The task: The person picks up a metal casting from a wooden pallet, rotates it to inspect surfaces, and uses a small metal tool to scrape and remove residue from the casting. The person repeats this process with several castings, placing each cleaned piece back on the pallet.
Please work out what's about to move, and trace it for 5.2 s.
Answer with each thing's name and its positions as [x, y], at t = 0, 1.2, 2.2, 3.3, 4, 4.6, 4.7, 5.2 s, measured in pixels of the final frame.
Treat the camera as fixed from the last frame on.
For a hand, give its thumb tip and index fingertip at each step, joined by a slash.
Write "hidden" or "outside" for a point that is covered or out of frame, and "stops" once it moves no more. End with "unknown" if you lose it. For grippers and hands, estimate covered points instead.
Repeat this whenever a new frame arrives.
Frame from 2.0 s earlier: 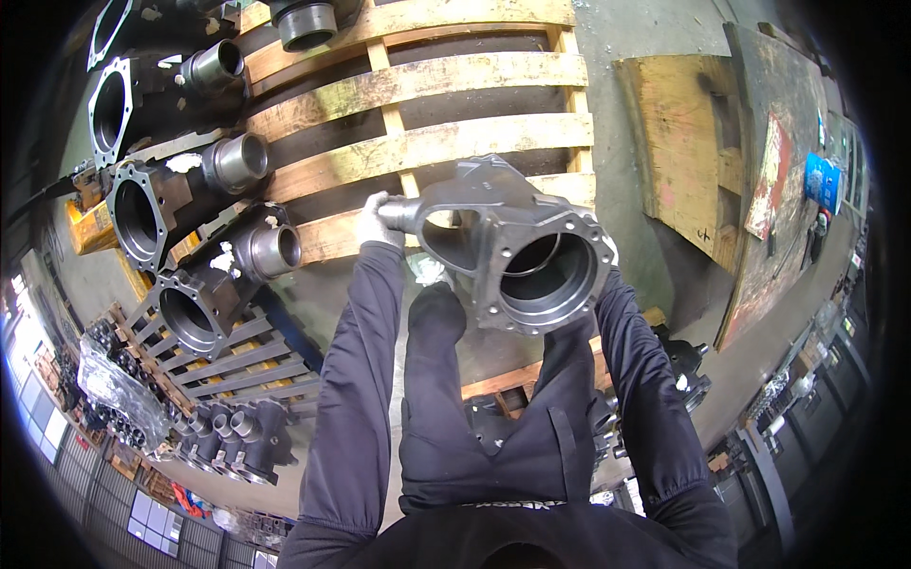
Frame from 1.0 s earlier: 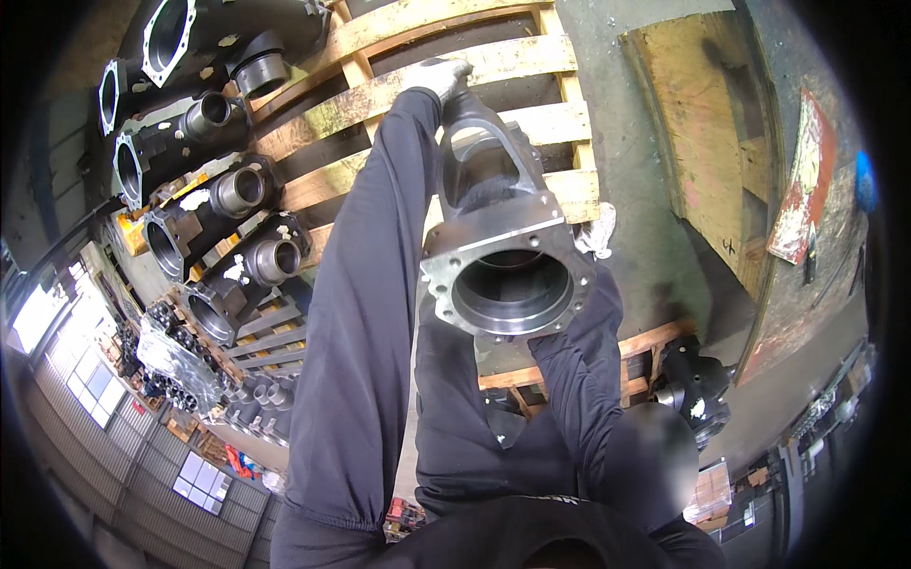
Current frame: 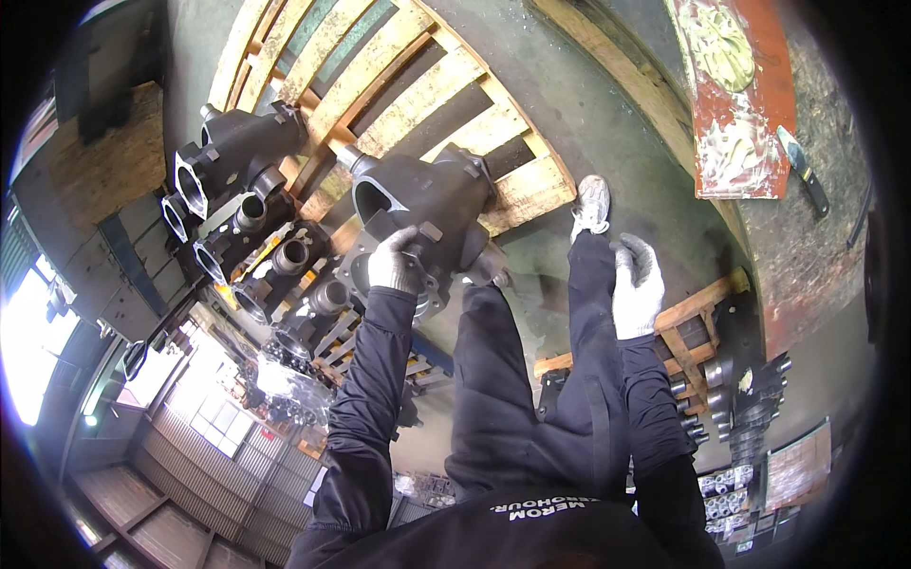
dark metal casting with flanged bore: [420, 216] [395, 243] [399, 244] [505, 259] [480, 274] [507, 282] [503, 286] [458, 276]
left hand: [406, 226]/[412, 224] [352, 302]/[354, 301] [395, 295]/[399, 292] [564, 357]/[553, 340] [424, 322]/[440, 298] [466, 343]/[477, 333] [460, 343]/[470, 333] [434, 345]/[430, 334]
right hand: [617, 252]/[619, 239] [809, 222]/[834, 213] [469, 210]/[474, 175] [544, 175]/[554, 149] [580, 220]/[590, 201] [618, 242]/[618, 236] [613, 253]/[613, 247] [564, 267]/[560, 263]

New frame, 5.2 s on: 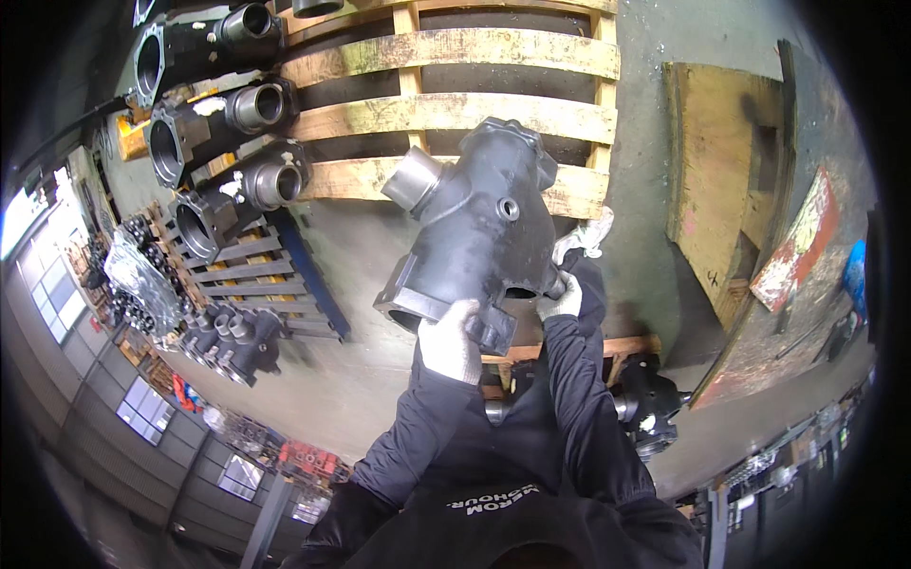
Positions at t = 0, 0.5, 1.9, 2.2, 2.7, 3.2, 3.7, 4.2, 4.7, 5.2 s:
dark metal casting with flanged bore: [477, 235] [468, 214] [487, 232] [486, 229] [499, 242] [495, 242] [504, 240] [520, 238] [568, 227] [572, 228]
left hand: [471, 310]/[462, 294] [480, 290]/[473, 273] [488, 324]/[481, 308] [496, 327]/[491, 313] [511, 347]/[507, 347] [495, 344]/[492, 340] [524, 355]/[512, 352] [561, 342]/[549, 320] [619, 299]/[612, 270] [620, 304]/[614, 274]
right hand: [561, 274]/[557, 267] [526, 258]/[513, 249] [566, 219]/[576, 199] [556, 214]/[575, 185] [579, 235]/[585, 227] [568, 245]/[574, 239] [594, 239]/[598, 232] [622, 225]/[621, 221] [666, 205]/[664, 206] [668, 213]/[669, 213]

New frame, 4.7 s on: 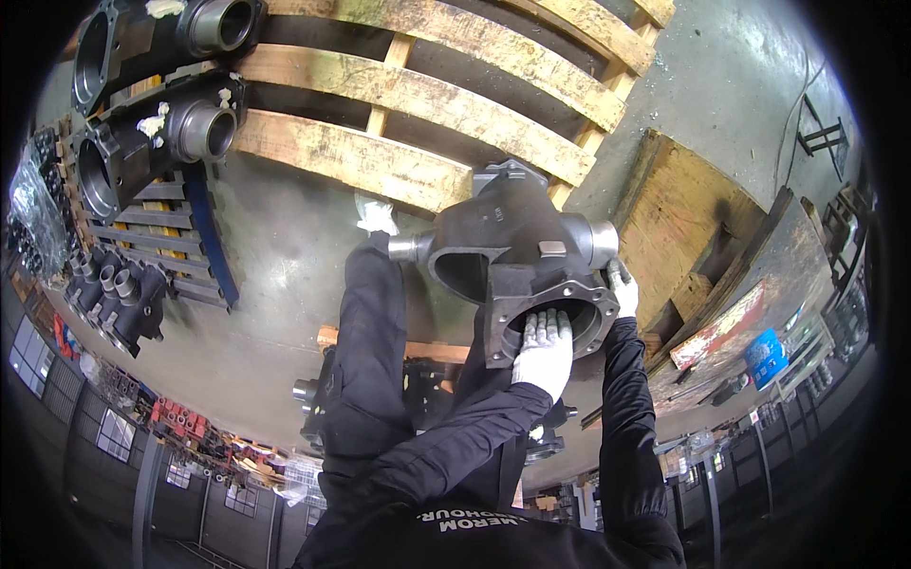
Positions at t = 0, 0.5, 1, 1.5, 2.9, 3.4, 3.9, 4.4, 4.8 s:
dark metal casting with flanged bore: [515, 256] [518, 258] [511, 269] [507, 263] [543, 263] [522, 267] [518, 267] [533, 290] [551, 290]
left hand: [560, 343]/[558, 315] [559, 347]/[558, 318] [539, 364]/[541, 334] [543, 359]/[545, 329] [435, 321]/[443, 299] [405, 235]/[398, 241] [404, 234]/[388, 226] [435, 241]/[429, 228] [521, 294]/[491, 244]
right hand: [612, 259]/[607, 257] [611, 266]/[609, 265] [591, 287]/[595, 284] [591, 284]/[591, 282] [636, 306]/[643, 289] [614, 295]/[624, 286] [611, 295]/[611, 283] [612, 304]/[612, 283] [596, 295]/[606, 281]

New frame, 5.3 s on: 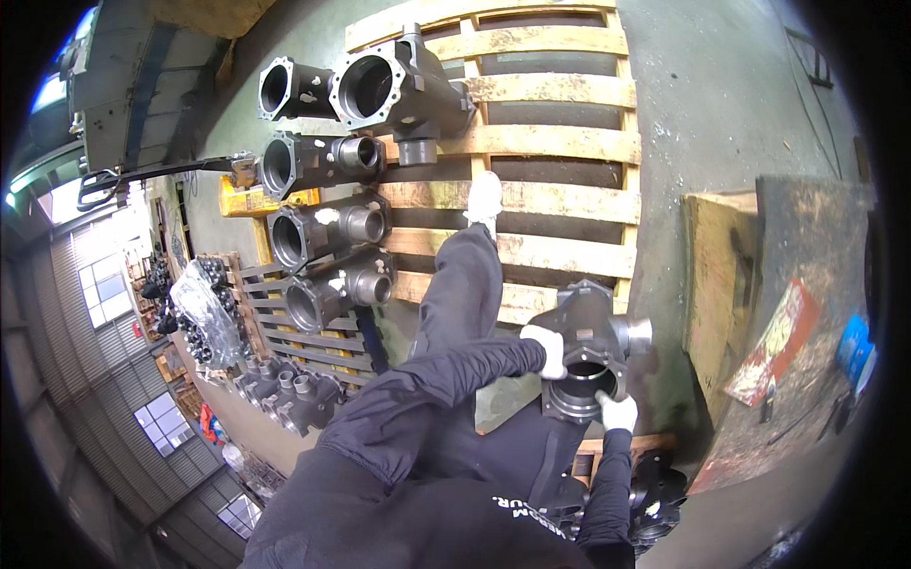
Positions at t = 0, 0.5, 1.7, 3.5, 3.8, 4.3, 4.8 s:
dark metal casting with flanged bore: [584, 346] [587, 345] [544, 165] [482, 111] stops
left hand: [561, 372]/[545, 354] [569, 379]/[559, 354] [540, 229]/[523, 217] [424, 458]/[424, 459] [398, 448]/[397, 446] [339, 439]/[350, 446] [317, 420]/[328, 424]
right hand: [597, 393]/[610, 396] [606, 401]/[639, 400] [609, 189]/[624, 161] [624, 402]/[652, 383] [590, 366]/[602, 348] [404, 373]/[410, 358] [329, 410]/[329, 402]

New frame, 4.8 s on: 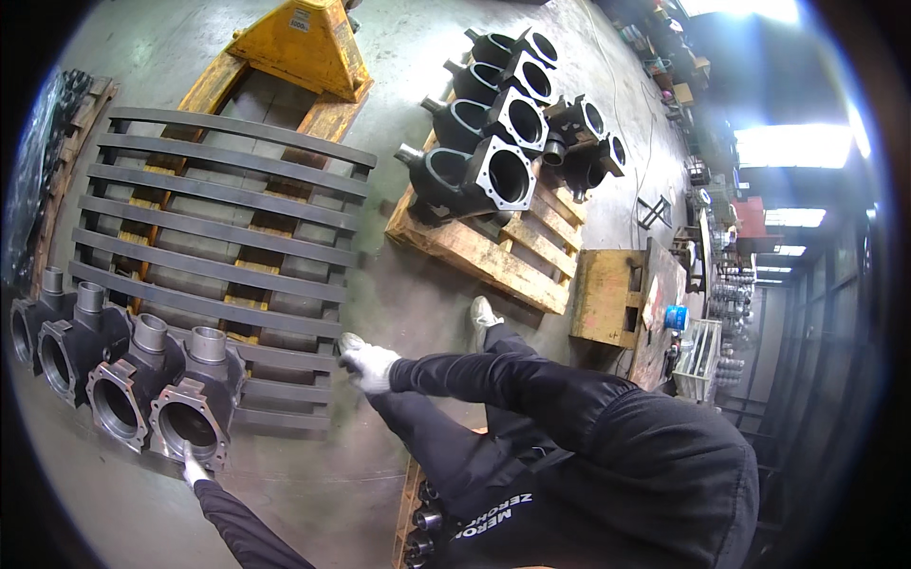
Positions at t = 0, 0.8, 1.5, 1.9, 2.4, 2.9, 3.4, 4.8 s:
dark metal casting with orange-marked flange: [199, 401] [204, 401] [253, 416] [278, 416] [448, 363] [544, 299] [561, 289] [551, 279]
left hand: [184, 440]/[192, 451] [203, 441]/[208, 447] [284, 458]/[282, 462] [320, 458]/[311, 458] [431, 417]/[424, 406] [537, 308]/[535, 301] [586, 281]/[582, 264] [539, 223]/[539, 221]
right hand: [354, 375]/[343, 363] [261, 345]/[260, 332] [240, 349]/[249, 337] [270, 353]/[272, 345] [507, 323]/[508, 325] [580, 306]/[572, 310] [556, 330]/[546, 332] [558, 323]/[546, 329]

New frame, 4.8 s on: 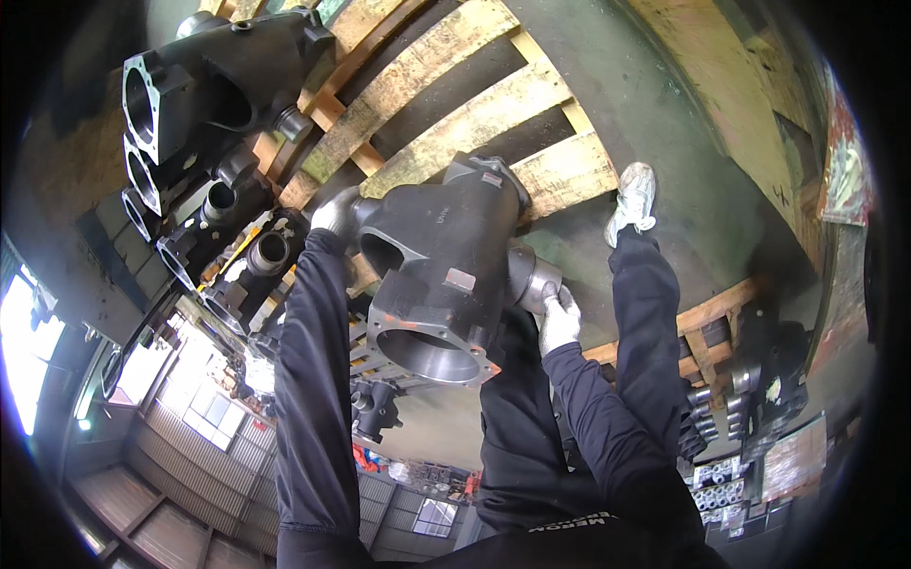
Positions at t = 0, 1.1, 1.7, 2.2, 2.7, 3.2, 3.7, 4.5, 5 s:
dark metal casting with orange-marked flange: [441, 270] [488, 295] [490, 279] [509, 280] [531, 274] [564, 261] [552, 254] [541, 226] [558, 209]
left hand: [354, 211]/[359, 189] [386, 229]/[382, 227] [493, 215]/[467, 189] [615, 207]/[613, 189] [676, 209]/[667, 182] [492, 404]/[492, 398] [505, 287]/[512, 268] [497, 239]/[522, 214] [560, 311]/[559, 305]
right hand: [549, 282]/[550, 282] [558, 371]/[584, 311] [566, 367]/[569, 357] [552, 406]/[555, 392] [560, 410]/[565, 391] [555, 387]/[557, 366] [552, 370]/[555, 344] [657, 273]/[665, 239] [659, 243]/[671, 223]

